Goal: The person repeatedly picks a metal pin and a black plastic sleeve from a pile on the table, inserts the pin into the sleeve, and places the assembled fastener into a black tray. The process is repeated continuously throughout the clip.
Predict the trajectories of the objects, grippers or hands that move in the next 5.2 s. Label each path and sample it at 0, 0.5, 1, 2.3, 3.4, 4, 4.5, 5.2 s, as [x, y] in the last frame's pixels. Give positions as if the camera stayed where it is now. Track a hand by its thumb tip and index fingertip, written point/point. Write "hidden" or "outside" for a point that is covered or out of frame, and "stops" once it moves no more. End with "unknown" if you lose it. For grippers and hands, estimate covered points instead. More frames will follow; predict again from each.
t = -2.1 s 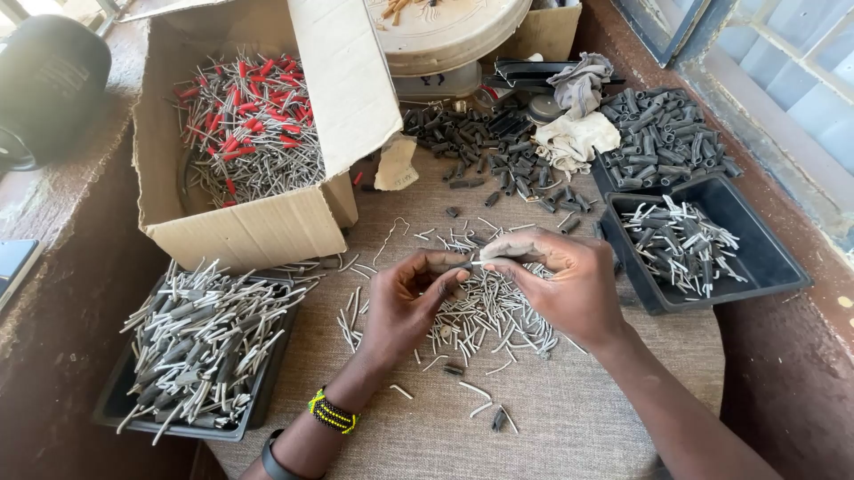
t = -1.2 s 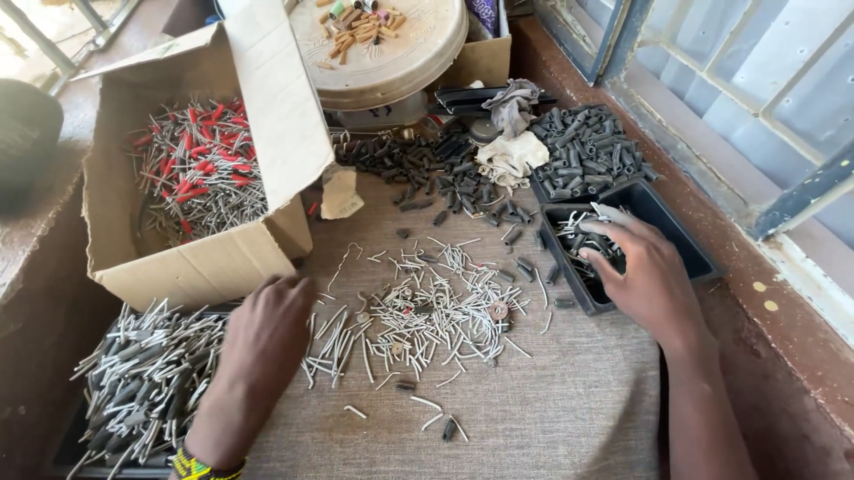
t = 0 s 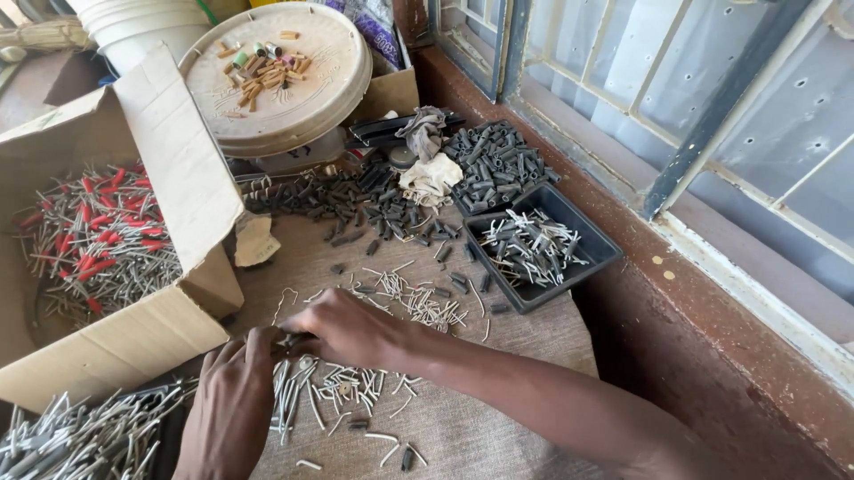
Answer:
few black plastic sleeves: [294, 340] [301, 326] [310, 310] [363, 237] hidden hidden hidden hidden
left hand: [258, 380]/[272, 341] [258, 354]/[254, 326] [261, 348]/[259, 344] [353, 333]/[358, 316] [267, 420]/[305, 341] [282, 340]/[290, 333] [327, 342]/[320, 326] [253, 369]/[266, 338]
right hand: [293, 347]/[295, 353] [277, 344]/[254, 332] [279, 334]/[274, 318] [354, 251]/[346, 243] [364, 323]/[351, 320] [325, 342]/[318, 335] [332, 325]/[321, 322] [348, 348]/[338, 338]

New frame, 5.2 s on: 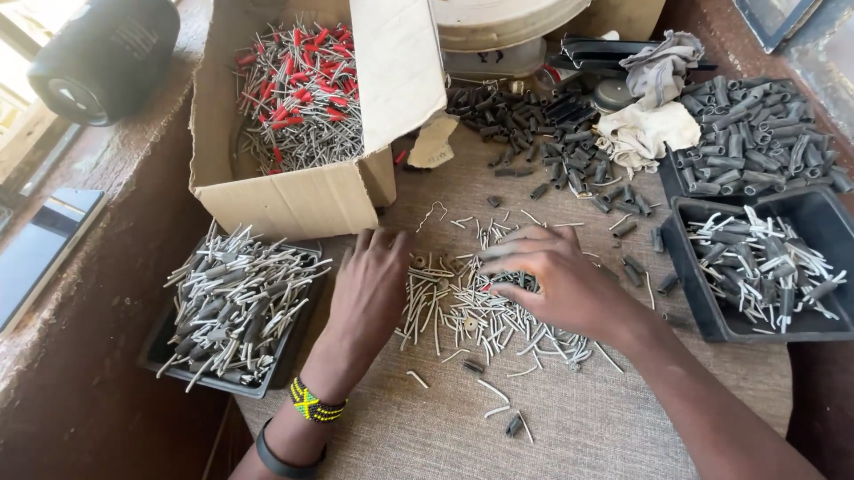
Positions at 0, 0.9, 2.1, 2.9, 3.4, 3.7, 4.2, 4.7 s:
pile of metal pins: [483, 309] [506, 314] [496, 303] [482, 300] [511, 300] [521, 311] [523, 296] [523, 296]
left hand: [392, 270]/[410, 245] [474, 335]/[468, 263] [448, 223]/[471, 222] [407, 248]/[423, 243] [406, 297]/[401, 273] [459, 306]/[472, 283] [463, 377]/[413, 311] outside/[674, 430]
right hand: [493, 292]/[484, 276] [504, 290]/[487, 268] [524, 261]/[514, 254] [496, 330]/[482, 259] [533, 251]/[527, 232] [511, 291]/[491, 239] [536, 255]/[517, 210] [583, 203]/[555, 178]

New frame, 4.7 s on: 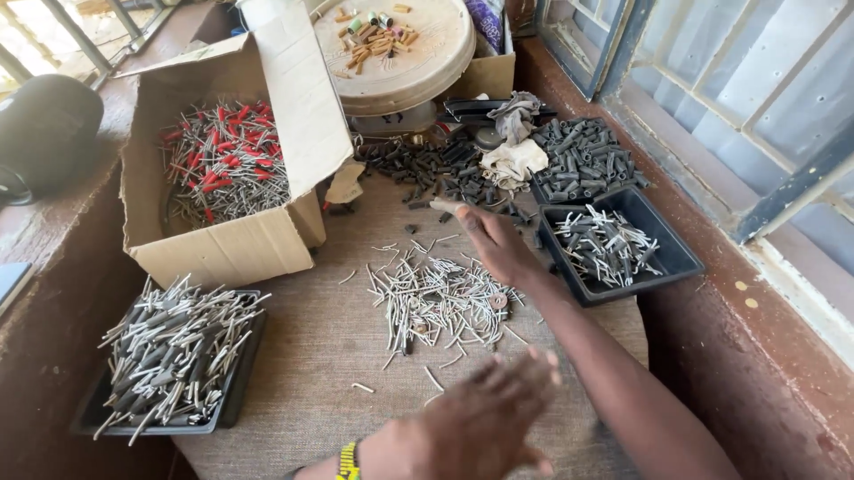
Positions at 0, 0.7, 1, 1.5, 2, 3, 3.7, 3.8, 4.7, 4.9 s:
handful of black sleeves: hidden hidden hidden hidden hidden [433, 231] [446, 228] [451, 230] [451, 212] [450, 215]
left hand: [551, 469]/[564, 377] [370, 457]/[356, 407] [449, 416]/[406, 336] [514, 431]/[541, 353] [423, 251]/[427, 232] [396, 233]/[402, 228] [402, 229]/[403, 226] [404, 233]/[408, 229] [406, 229]/[407, 218] [407, 230]/[405, 220]
right hand: [465, 215]/[446, 203] [487, 199]/[456, 194] [496, 188]/[454, 191] [509, 188]/[458, 191] [479, 178]/[464, 180] [418, 252]/[424, 239] [429, 231]/[425, 221] [431, 234]/[428, 225] [429, 216]/[420, 203] [433, 218]/[424, 209]

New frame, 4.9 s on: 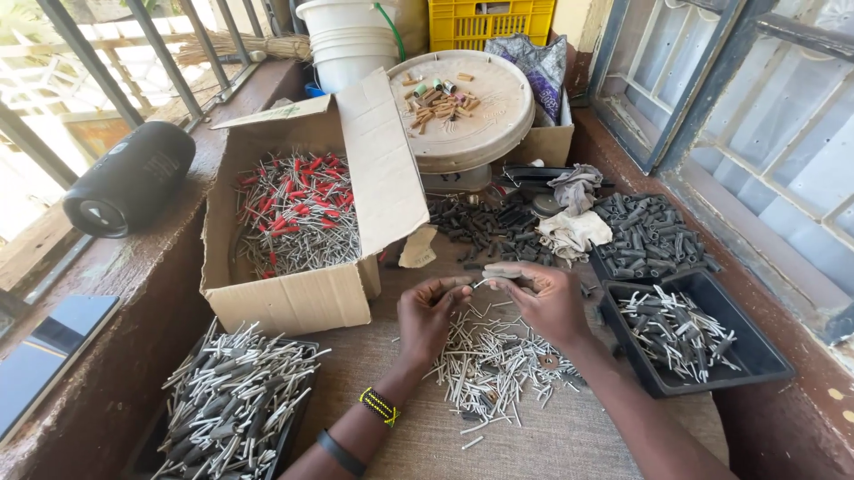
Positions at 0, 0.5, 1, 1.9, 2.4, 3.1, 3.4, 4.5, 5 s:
handful of black sleeves: [520, 283] [524, 284] [523, 281] [513, 287] [513, 331] [545, 276] [542, 283] [524, 288] [514, 297]
left hand: [471, 291]/[468, 280] [473, 289]/[470, 279] [474, 291]/[471, 283] [473, 299]/[474, 290] [471, 303]/[474, 296] [479, 297]/[473, 288] [475, 296]/[471, 286] [348, 230]/[363, 216] [281, 224]/[312, 196]
right hand: [502, 284]/[494, 273] [498, 279]/[492, 270] [498, 283]/[493, 275] [497, 300]/[493, 282] [492, 359]/[489, 346] [512, 276]/[518, 269] [511, 280]/[511, 277] [497, 292]/[495, 290] [485, 309]/[485, 307]

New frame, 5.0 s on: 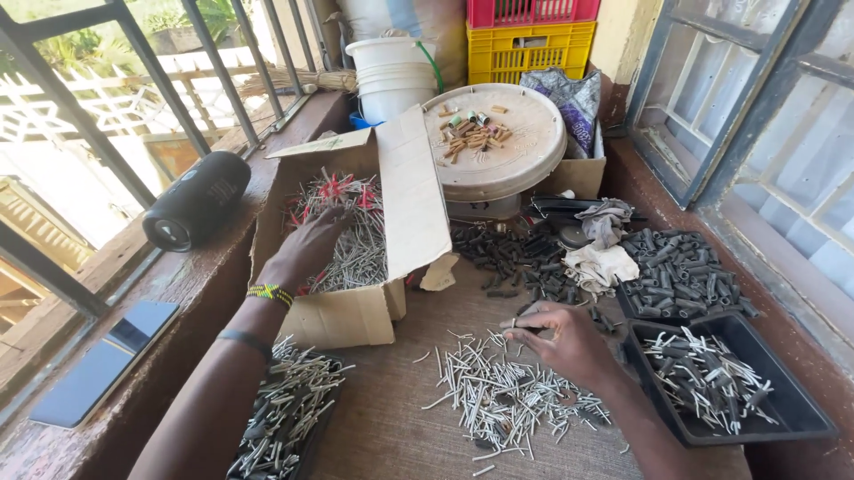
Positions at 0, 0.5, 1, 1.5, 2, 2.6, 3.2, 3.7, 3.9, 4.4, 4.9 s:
handful of black sleeves: [536, 328] [533, 335] [529, 341] [532, 334] [532, 335] [531, 331] [558, 318] [558, 317] [558, 318] [558, 331] [577, 311]
bunch of metal pins: hidden hidden [341, 245] [297, 197] [294, 180] [308, 181] [490, 286] [491, 338] [483, 352] hidden hidden
left hand: [323, 245]/[352, 220] [334, 271]/[356, 239] [335, 264]/[342, 252] [301, 205]/[305, 198] [292, 187]/[280, 176] [299, 187]/[293, 177] [468, 288]/[496, 290] [472, 336]/[482, 340] [467, 331]/[475, 329] [479, 350]/[498, 340] [460, 352]/[475, 350]
right hand: [507, 338]/[507, 336] [505, 346]/[506, 332] [511, 348]/[507, 343] [513, 342]/[509, 339] [511, 343]/[507, 339] [511, 340]/[510, 335] [532, 315]/[531, 315] [533, 315]/[528, 322] [534, 321]/[532, 310] [533, 339]/[528, 329] [548, 308]/[545, 297]

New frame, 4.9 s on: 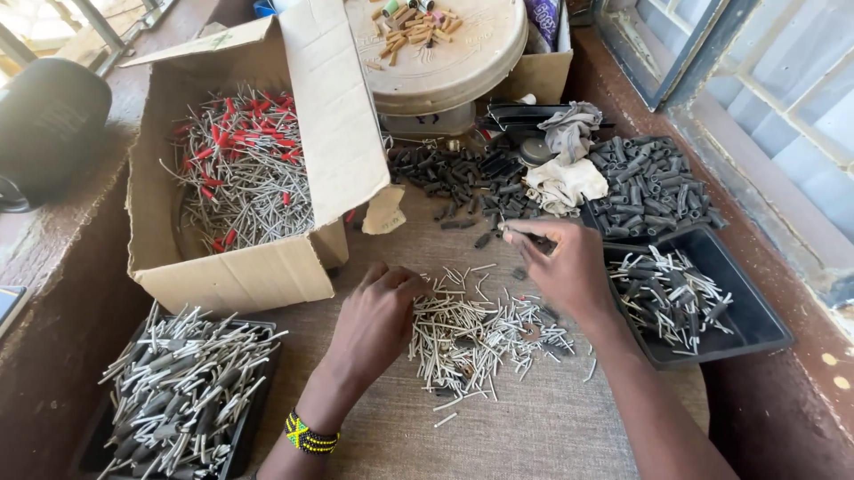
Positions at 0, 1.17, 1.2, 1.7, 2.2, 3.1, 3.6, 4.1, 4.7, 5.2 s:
handful of black sleeves: [539, 243] [489, 278] [488, 278] [503, 278] [497, 284] [510, 269] [516, 284] [492, 287] [492, 303] [508, 282]
left hand: [410, 300]/[427, 296] [457, 301]/[444, 276] [457, 301]/[444, 277] [439, 284]/[431, 269] [446, 294]/[443, 282] [439, 288]/[434, 273] [440, 286]/[433, 272] [446, 291]/[439, 275] [436, 284]/[431, 270] [439, 284]/[433, 269]
right hand: [507, 242]/[503, 229] [465, 285]/[455, 273] [463, 285]/[453, 272] [471, 279]/[467, 270] [477, 288]/[464, 278] [485, 279]/[477, 264] [484, 278]/[473, 269] [469, 285]/[459, 270] [477, 315]/[472, 311] [486, 284]/[467, 275]

